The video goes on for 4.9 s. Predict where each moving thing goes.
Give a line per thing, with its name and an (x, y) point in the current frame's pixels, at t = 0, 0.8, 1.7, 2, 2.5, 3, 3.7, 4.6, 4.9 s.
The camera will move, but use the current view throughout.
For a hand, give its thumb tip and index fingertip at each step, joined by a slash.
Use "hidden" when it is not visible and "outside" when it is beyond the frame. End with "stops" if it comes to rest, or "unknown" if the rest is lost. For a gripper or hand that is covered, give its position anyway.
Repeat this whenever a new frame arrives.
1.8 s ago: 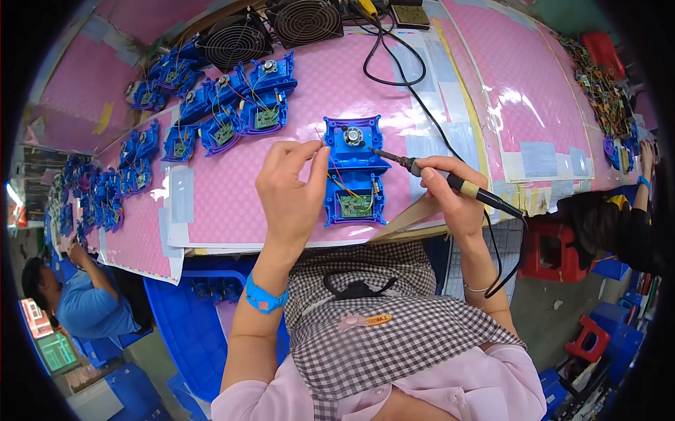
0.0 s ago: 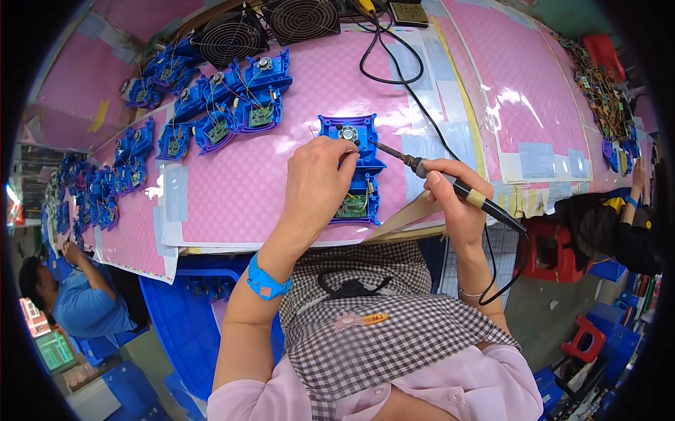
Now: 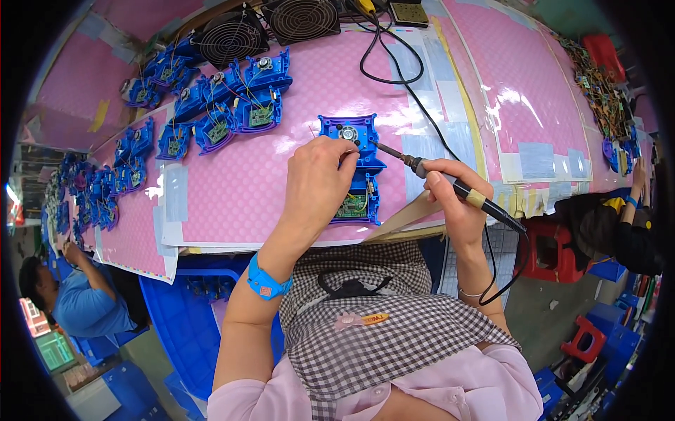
soldering iron: (447, 181) (442, 181) (429, 182) (429, 181) (429, 181) (445, 177) (446, 121) (451, 130) (468, 120)
blue plastic casing with circuit board: (353, 168) (353, 168) (353, 168) (353, 168) (353, 168) (353, 168) (353, 168) (123, 233) (121, 228)
left hand: (353, 156)/(351, 149) (299, 158)/(288, 155) (335, 155)/(334, 149) (335, 155)/(336, 149) (337, 155)/(337, 148) (339, 153)/(339, 147) (355, 178)/(339, 170) (128, 230)/(120, 225) (139, 229)/(150, 244)
right hand: (433, 176)/(428, 163) (432, 177)/(427, 165) (408, 174)/(404, 163) (409, 175)/(404, 164) (408, 175)/(403, 164) (432, 172)/(427, 162) (434, 120)/(431, 106) (440, 119)/(437, 108) (467, 104)/(459, 95)

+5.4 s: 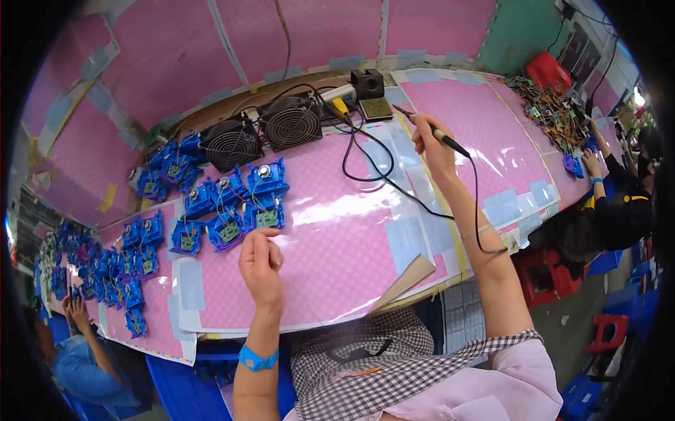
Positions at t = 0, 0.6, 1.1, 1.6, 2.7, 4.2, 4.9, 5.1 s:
soldering iron: (432, 129) (417, 131) (420, 114) (414, 118) (413, 109) (419, 210) stops
white plastic bottle with metal cap: (135, 177) (135, 177) (135, 177) (135, 177) (135, 177) hidden (211, 277) (219, 286)
left hand: (262, 233)/(279, 235) (292, 252)/(302, 255) (295, 253)/(304, 256) (295, 250)/(306, 253) (285, 253)/(295, 254) (142, 181)/(133, 182) (217, 291)/(197, 265) (227, 298)/(208, 262)
right hand: (418, 118)/(411, 120) (405, 131)/(400, 129) (412, 106)/(404, 106) (397, 116)/(393, 115) (405, 104)/(401, 106) (394, 217)/(410, 223) (391, 213)/(406, 216) (390, 214)/(406, 217)

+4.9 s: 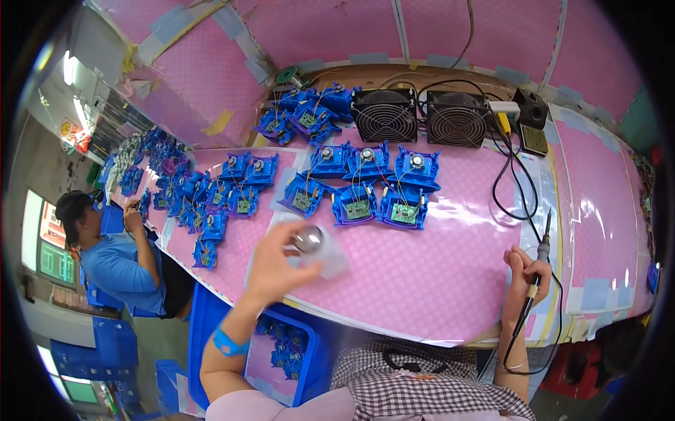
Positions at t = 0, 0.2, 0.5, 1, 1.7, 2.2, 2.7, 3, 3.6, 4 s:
blue plastic casing with circuit board: (321, 113) (321, 113) (321, 113) (333, 104) (318, 101) (162, 186) (173, 222) (179, 238) stops
white plastic bottle with metal cap: (319, 250) (324, 265) stops
left hand: (318, 266)/(306, 230) (326, 277)/(321, 233) (317, 119)/(312, 89) (331, 131)/(338, 106) (322, 113)/(322, 96) (182, 195)/(165, 181) (188, 233)/(175, 219) (184, 229)/(169, 214) (290, 126)/(290, 104) (296, 124)/(304, 109)

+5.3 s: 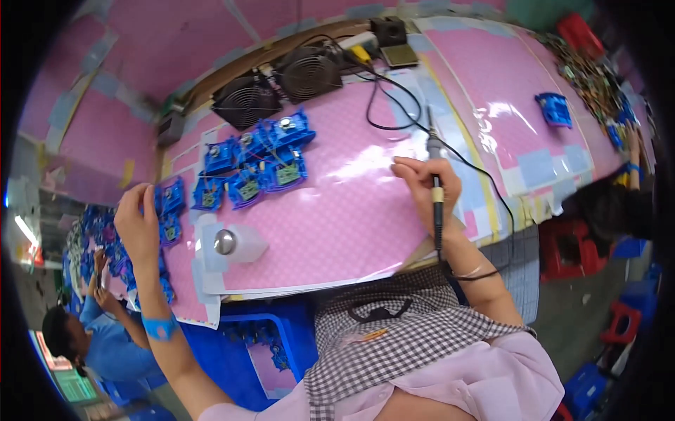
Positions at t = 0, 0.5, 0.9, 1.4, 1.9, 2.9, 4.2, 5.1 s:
soldering iron: (436, 174) (407, 215) (280, 225) (357, 195) (428, 197) (471, 211) (476, 209) (477, 211)
white plastic bottle with metal cap: (241, 244) (241, 244) (241, 244) (296, 202) (388, 116) (407, 33) (408, 37) (408, 39)
left hand: (151, 191)/(146, 185) (378, 232)/(367, 208) (205, 282)/(199, 277) (312, 220)/(291, 192) (396, 126)/(377, 115) (395, 39)/(397, 17) (409, 46)/(398, 25) (408, 46)/(391, 29)
right hand: (399, 167)/(419, 172) (378, 231)/(393, 234) (273, 258)/(280, 230) (330, 238)/(353, 208) (391, 198)/(417, 203) (440, 210)/(462, 216) (440, 211)/(464, 215) (436, 217)/(462, 214)

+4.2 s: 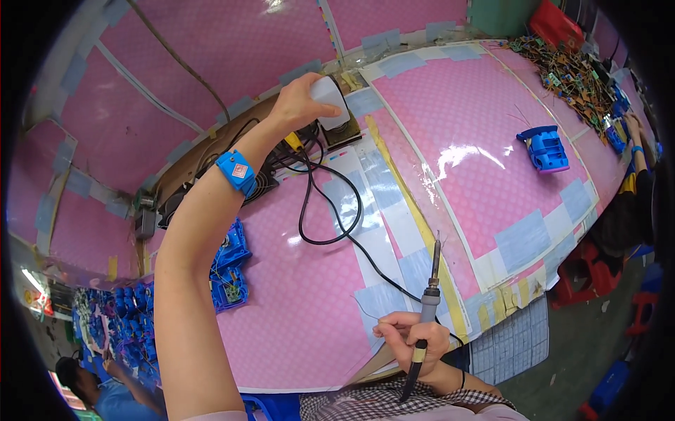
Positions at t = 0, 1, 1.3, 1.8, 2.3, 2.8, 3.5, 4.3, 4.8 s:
thin solder wire: (366, 310) (366, 320) (366, 315) (365, 325) (364, 317) (364, 323) stops
left hand: (336, 112)/(323, 86) (335, 113)/(317, 92) (332, 114)/(319, 91) (334, 116)/(318, 96) (330, 115)/(323, 90) (331, 118)/(329, 90) (353, 114)/(332, 82) (354, 117)/(338, 89) (336, 118)/(328, 87)

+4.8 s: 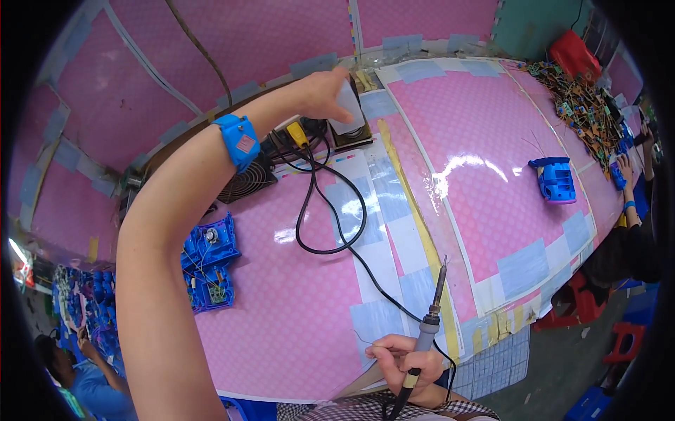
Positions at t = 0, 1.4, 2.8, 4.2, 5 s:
soldering iron: (423, 343) (421, 340) (432, 331) (428, 363) (548, 149)
white plastic bottle with metal cap: (346, 107) (346, 109) (103, 262) hidden (114, 243)
blue plastic casing with purple trim: (554, 180) (554, 180) (554, 180) (554, 180) (529, 141)
left hand: (352, 118)/(347, 84) (337, 125)/(337, 96) (142, 241)/(128, 222) (176, 344)/(184, 347) (205, 307)/(196, 304)
right hand: (371, 350)/(400, 352) (374, 344)/(401, 350) (397, 315)/(415, 330) (376, 352)/(409, 371) (526, 148)/(540, 138)

